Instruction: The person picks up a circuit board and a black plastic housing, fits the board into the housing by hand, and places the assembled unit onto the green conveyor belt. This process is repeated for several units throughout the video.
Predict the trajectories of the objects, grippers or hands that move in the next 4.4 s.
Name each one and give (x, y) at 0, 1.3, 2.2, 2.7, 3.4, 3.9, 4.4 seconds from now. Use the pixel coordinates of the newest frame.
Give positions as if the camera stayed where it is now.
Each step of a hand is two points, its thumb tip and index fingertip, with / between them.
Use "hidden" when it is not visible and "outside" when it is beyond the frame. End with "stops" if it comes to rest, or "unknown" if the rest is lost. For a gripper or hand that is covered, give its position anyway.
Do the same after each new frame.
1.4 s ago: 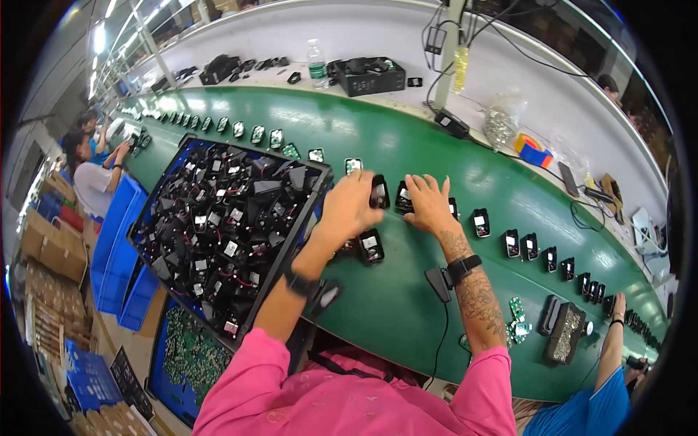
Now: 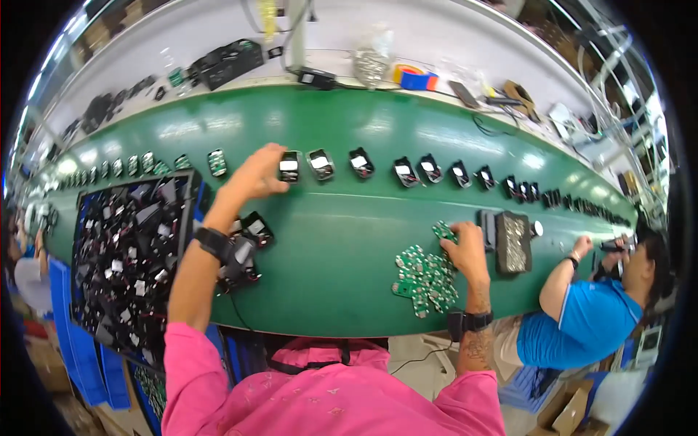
black plastic housing: (289, 166) (333, 279) (335, 274) (318, 276) (328, 279) (333, 290) (332, 289)
green circuit board: (444, 231) (357, 284) (338, 283) (320, 286) (333, 292) (334, 301) (336, 297)
left hand: (285, 189)/(289, 154) (346, 301)/(324, 265) (335, 292)/(332, 261) (324, 291)/(322, 264) (329, 304)/(322, 256) (331, 312)/(336, 264) (334, 309)/(334, 265)
right hand: (449, 245)/(456, 229) (366, 281)/(370, 265) (342, 288)/(350, 270) (326, 296)/(327, 292) (348, 303)/(352, 302) (350, 312)/(353, 308) (346, 303)/(351, 302)

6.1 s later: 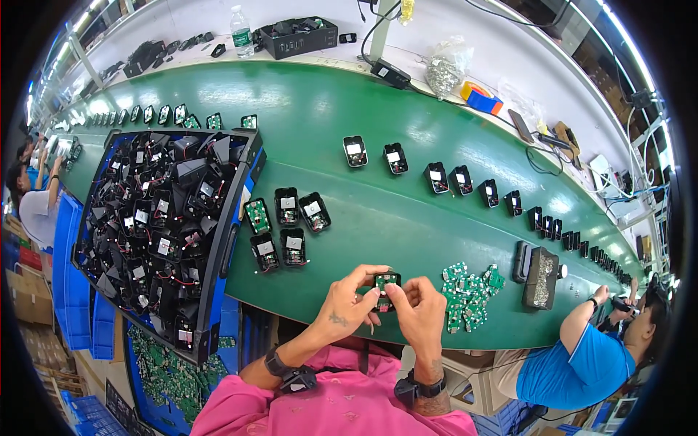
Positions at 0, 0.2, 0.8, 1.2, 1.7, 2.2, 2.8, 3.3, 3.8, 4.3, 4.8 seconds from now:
black plastic housing: (387, 289) (388, 288) (363, 252) (313, 136) (291, 131) stops
green circuit board: (386, 284) (387, 284) (361, 250) (313, 136) (291, 130) stops
black plastic housing: (354, 152) (354, 152) (354, 152) (354, 152) (343, 148) (384, 225) (401, 280) (395, 278) (399, 281) (396, 285) (389, 284)
green circuit board: hidden hidden hidden hidden hidden (455, 273) (439, 272) (402, 288) (397, 285) (393, 292) (389, 295)
left hand: (377, 292)/(385, 269) (379, 289)/(384, 269) (353, 253)/(358, 233) (302, 138)/(309, 124) (337, 166)/(336, 125) (381, 244)/(384, 203) (407, 302)/(396, 261) (404, 305)/(386, 259) (394, 297)/(399, 261) (393, 301)/(401, 270) (380, 306)/(393, 271)
right hand: (393, 287)/(400, 289) (393, 288)/(396, 267) (366, 248)/(361, 228) (369, 274)/(374, 257) (459, 291)/(469, 284) (448, 277)/(461, 264) (444, 277)/(456, 268) (416, 285)/(415, 281) (412, 287)/(421, 282) (401, 292)/(397, 293) (399, 303)/(403, 303)

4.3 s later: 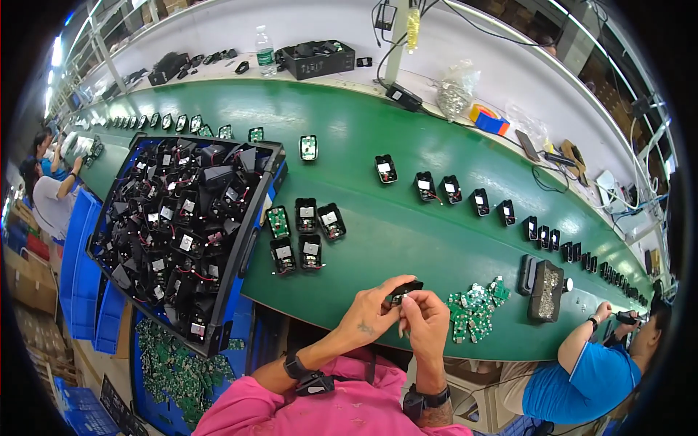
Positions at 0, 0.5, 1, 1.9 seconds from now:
black plastic housing: (405, 291) (397, 287) (395, 291) (390, 297)
green circuit board: (401, 298) (397, 299) (396, 303) (377, 298)
left hand: (401, 307)/(409, 277) (389, 309)/(402, 276) (384, 311)/(404, 281) (371, 311)/(378, 274)
right hand: (408, 298)/(405, 299) (407, 307)/(410, 308) (402, 314)/(406, 311) (389, 303)/(388, 303)

